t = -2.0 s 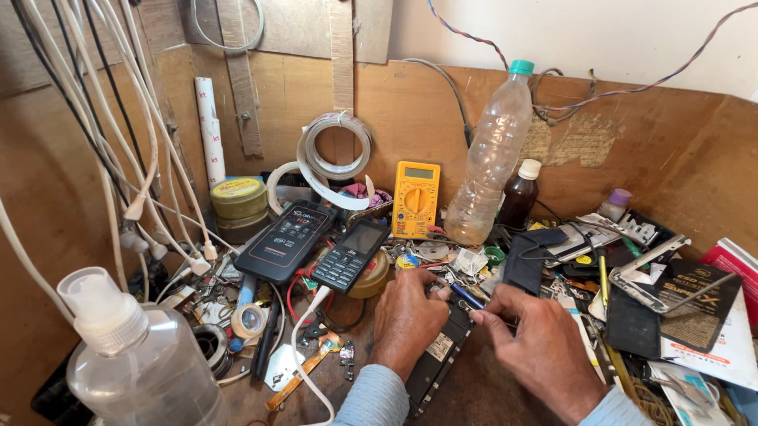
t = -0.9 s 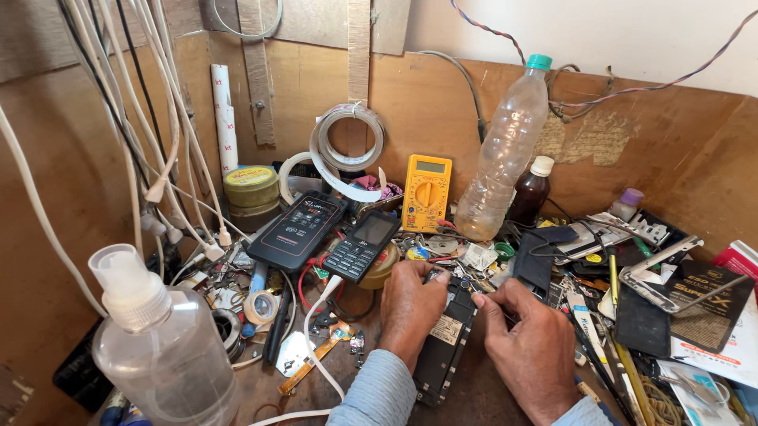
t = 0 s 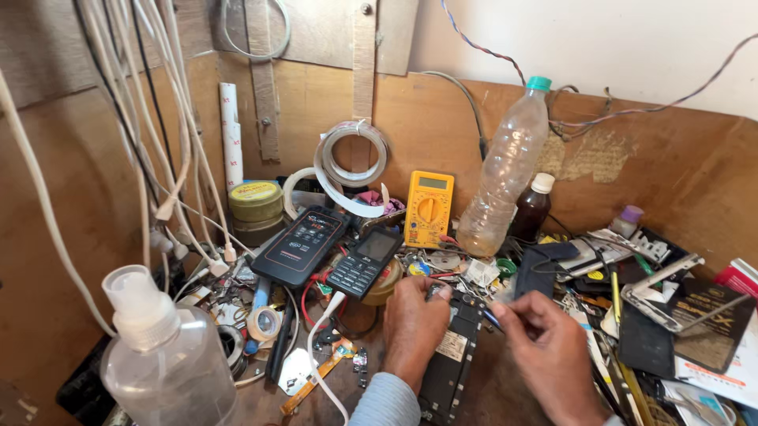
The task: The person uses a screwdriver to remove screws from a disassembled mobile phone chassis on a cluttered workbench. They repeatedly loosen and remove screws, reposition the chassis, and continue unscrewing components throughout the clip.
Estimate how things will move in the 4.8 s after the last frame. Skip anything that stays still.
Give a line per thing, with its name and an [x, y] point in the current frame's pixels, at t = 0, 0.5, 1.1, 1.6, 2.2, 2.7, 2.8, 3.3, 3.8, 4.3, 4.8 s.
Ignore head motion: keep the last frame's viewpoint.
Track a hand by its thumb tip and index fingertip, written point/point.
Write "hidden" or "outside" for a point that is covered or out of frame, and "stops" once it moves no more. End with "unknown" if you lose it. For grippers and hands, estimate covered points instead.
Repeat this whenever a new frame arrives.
black phone chassis: [449, 357] [456, 357] [458, 352] [462, 347] [469, 341] [478, 331] [482, 328] [460, 319] [460, 314] [470, 311] [467, 316]
curved metal tweezers: [507, 310] [504, 316] [511, 315] [519, 320] [531, 320] [527, 312] [533, 313] [528, 319] [542, 320] [548, 307] [551, 313]
left hand: [448, 289]/[436, 288] [452, 293]/[439, 289] [458, 286]/[455, 287] [467, 281]/[469, 278] [470, 272]/[480, 268] [510, 291]/[458, 248] [531, 339]/[454, 251] [447, 262]/[479, 273] [483, 273]/[484, 251] [505, 334]/[469, 243] [502, 346]/[475, 250]
right hand: [496, 307]/[502, 320] [500, 318]/[508, 326] [511, 315]/[512, 320] [508, 303]/[505, 322] [537, 283]/[522, 312] [520, 294]/[519, 318] [522, 286]/[519, 309] [523, 283]/[497, 298] [536, 283]/[514, 290] [533, 294]/[529, 319] [549, 294]/[531, 313]

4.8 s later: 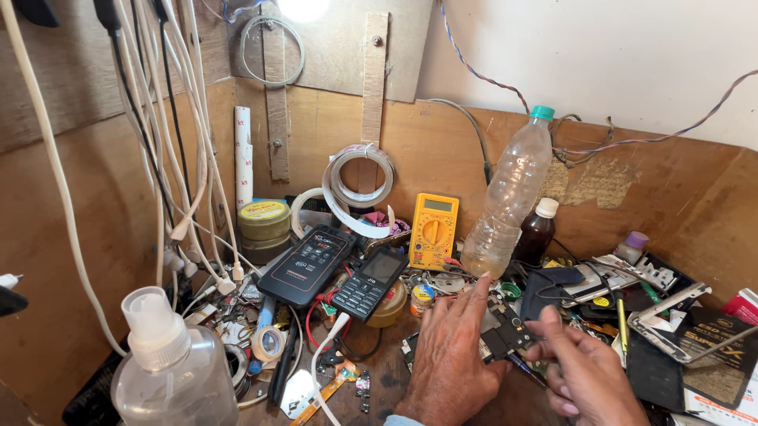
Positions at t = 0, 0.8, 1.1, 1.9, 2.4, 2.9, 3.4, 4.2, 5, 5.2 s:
black phone chassis: [471, 340] [482, 337] [490, 368] [485, 383] [486, 385] [487, 385] [489, 386] [488, 392] [484, 387] [485, 386]
curved metal tweezers: [557, 338] [566, 346] [562, 337] [520, 327] [518, 328] [520, 329] [519, 330] [514, 329] [507, 338] [508, 336]
left hand: [506, 371]/[479, 273] [528, 355]/[486, 280] [507, 323]/[488, 298] [470, 328]/[473, 318] [474, 327]/[480, 319] [475, 325]/[481, 318] [477, 327]/[483, 321] [475, 333]/[475, 325] [474, 326]/[478, 314] [473, 329]/[476, 323]
right hand: [554, 319]/[535, 338] [550, 333]/[547, 348] [549, 326]/[546, 341] [508, 335]/[510, 325] [498, 334]/[501, 316] [504, 335]/[506, 328] [503, 335]/[504, 330] [499, 338]/[507, 331] [488, 341]/[508, 322] [491, 346]/[511, 326]

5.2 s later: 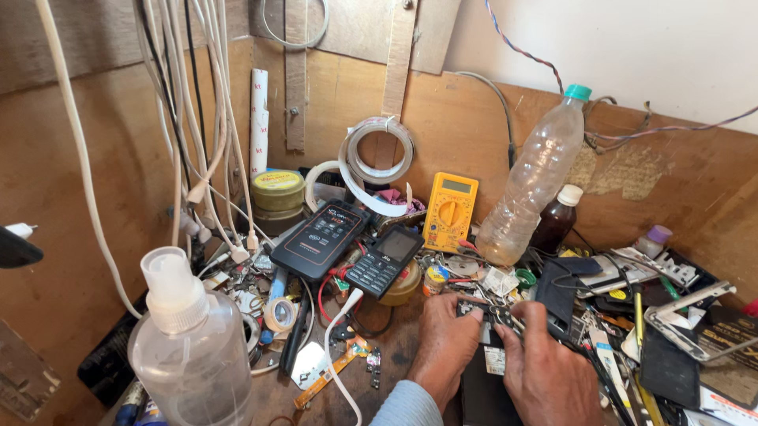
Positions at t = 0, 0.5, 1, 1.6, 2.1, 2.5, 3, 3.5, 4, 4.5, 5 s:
curved metal tweezers: [516, 322] [545, 324] [547, 334] [540, 338] [542, 332] [541, 329] [535, 325] [529, 319] [520, 312] [518, 331] [522, 332]
right hand: [498, 331]/[521, 313] [537, 319]/[545, 318] [551, 337]/[546, 339] [533, 351]/[540, 338] [548, 329]/[545, 343] [550, 337]/[551, 347] [529, 322]/[541, 336] [520, 320]/[542, 339] [508, 313]/[543, 331] [497, 322]/[522, 329] [503, 325]/[528, 338]

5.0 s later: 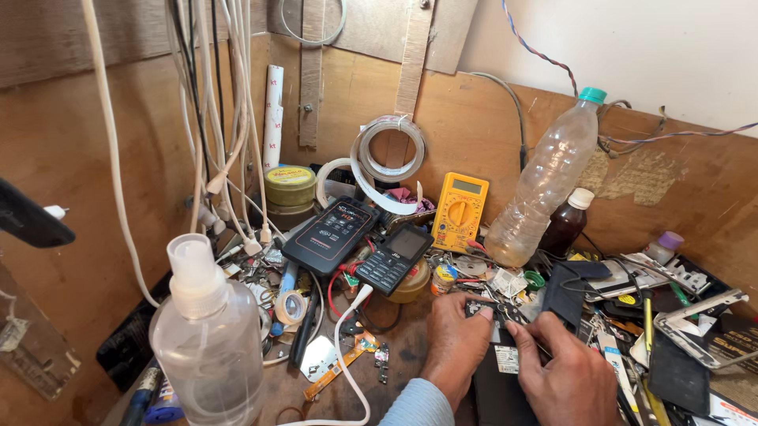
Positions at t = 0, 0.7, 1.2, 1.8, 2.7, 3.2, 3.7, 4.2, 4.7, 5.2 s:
black phone chassis: [500, 368] [506, 372] [500, 369] [509, 366] [505, 352] [473, 368] stops
curved metal tweezers: [528, 334] [524, 312] [525, 331] [539, 318] [557, 329] [543, 344] [541, 348] [527, 350] stops
left hand: [488, 311]/[488, 305] [494, 313]/[486, 304] [488, 312]/[478, 302] [492, 309]/[485, 302] [499, 291]/[492, 290] [487, 313]/[461, 307] [497, 372]/[464, 305] [497, 371]/[463, 321] stops
right hand: [509, 326]/[534, 340] [512, 316]/[544, 331] [508, 325]/[528, 333] [528, 315]/[543, 332] [550, 325]/[548, 342] [539, 347]/[541, 352] [532, 351]/[537, 358] [517, 349]/[523, 360] stops

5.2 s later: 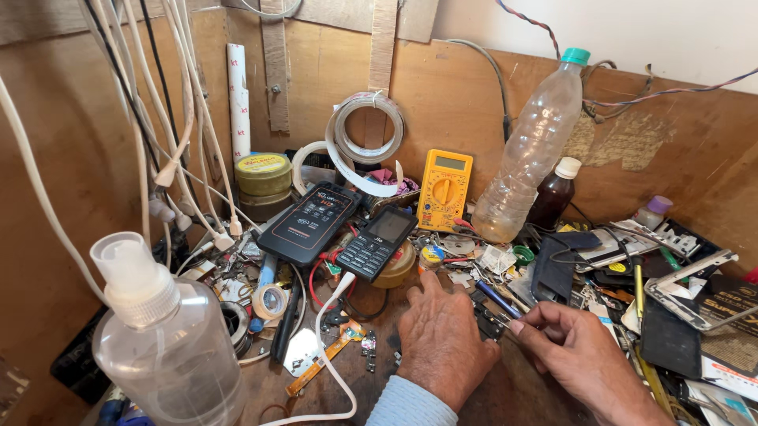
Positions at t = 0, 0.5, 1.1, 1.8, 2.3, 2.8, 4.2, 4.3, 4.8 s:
black phone chassis: [464, 343] [464, 343] [465, 347] [460, 351] [458, 351] [459, 351] [445, 347] stops
left hand: [493, 350]/[455, 305] [492, 351]/[456, 308] [494, 358]/[457, 308] [490, 351]/[457, 315] [493, 352]/[454, 308] [493, 351]/[453, 296] [574, 405]/[562, 389] [575, 403]/[564, 385] [558, 378]/[547, 359]
right hand: [511, 325]/[518, 340] [509, 325]/[517, 339] [507, 323]/[521, 335] [503, 338]/[510, 326] [525, 318]/[531, 321] [525, 328]/[528, 336] [497, 320]/[510, 326] stops

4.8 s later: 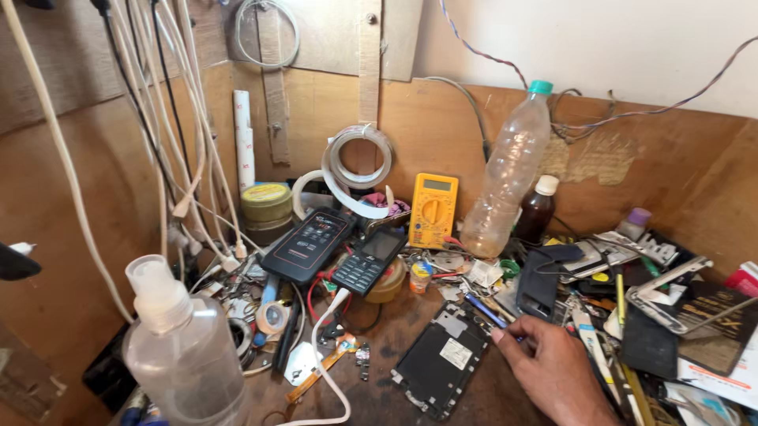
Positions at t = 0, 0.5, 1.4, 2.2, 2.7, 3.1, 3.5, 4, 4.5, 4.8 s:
black phone chassis: [443, 360] [443, 360] [448, 363] [448, 364] [449, 363] [453, 370] stops
curved metal tweezers: [507, 333] [506, 331] [515, 327] [500, 325] stops
left hand: [543, 383]/[534, 366] [475, 313]/[453, 296] [465, 325]/[453, 298] [461, 323]/[450, 300] [462, 322]/[449, 301] [455, 304]/[445, 304] [456, 308]/[451, 307] [454, 307]/[449, 307] [453, 307]/[455, 306] [454, 309]/[455, 305]
right hand: [494, 333]/[508, 340] [496, 330]/[507, 338] [506, 326]/[508, 341] [488, 325]/[500, 352] [488, 324]/[501, 350] [480, 323]/[492, 346] [475, 323]/[493, 342] [483, 326]/[498, 351] stops

